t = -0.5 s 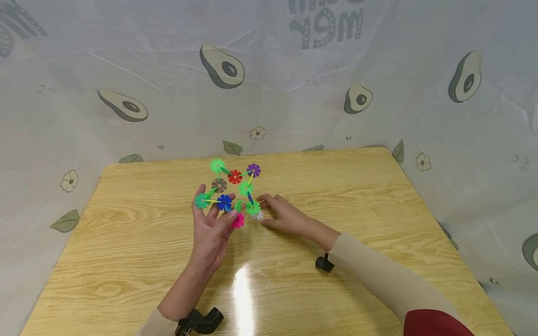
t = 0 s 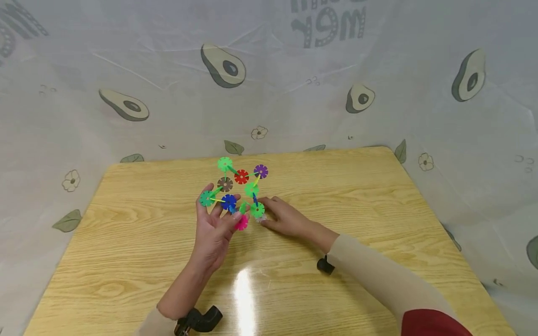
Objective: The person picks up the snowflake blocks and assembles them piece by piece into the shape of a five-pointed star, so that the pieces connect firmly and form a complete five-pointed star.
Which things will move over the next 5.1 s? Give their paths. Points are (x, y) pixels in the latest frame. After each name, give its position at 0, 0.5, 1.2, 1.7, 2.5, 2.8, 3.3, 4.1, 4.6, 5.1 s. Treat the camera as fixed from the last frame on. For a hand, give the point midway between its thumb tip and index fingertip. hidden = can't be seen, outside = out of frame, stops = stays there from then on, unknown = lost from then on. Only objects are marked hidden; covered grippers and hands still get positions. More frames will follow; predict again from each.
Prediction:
multicolored snowflake block star assembly: (236, 192) (242, 192) (246, 193) (246, 194) (248, 198) (248, 199) (248, 201) (243, 194) stops
white snowflake block: (261, 217) (281, 207) (273, 194) (259, 199) (257, 206) (257, 207) (256, 208) (250, 197) (246, 197) (244, 204)
left hand: (230, 199) (236, 199) (240, 199) (240, 199) (242, 204) (243, 205) (243, 206) (235, 199) stops
right hand: (262, 211) (283, 201) (279, 186) (264, 192) (261, 197) (261, 198) (259, 201) (264, 210) (262, 204) (267, 202)

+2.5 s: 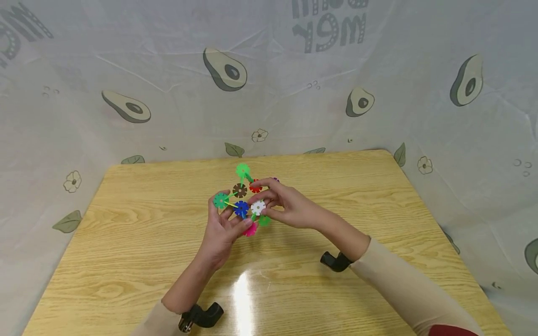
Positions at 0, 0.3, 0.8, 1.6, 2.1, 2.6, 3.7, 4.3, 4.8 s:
white snowflake block: (258, 208) (258, 209) (257, 210) (250, 199) (247, 199) (245, 206) (245, 212) (248, 218) (249, 220)
right hand: (261, 199) (261, 200) (260, 203) (264, 212) (263, 206) (268, 204) (269, 206) (270, 209) (270, 211)

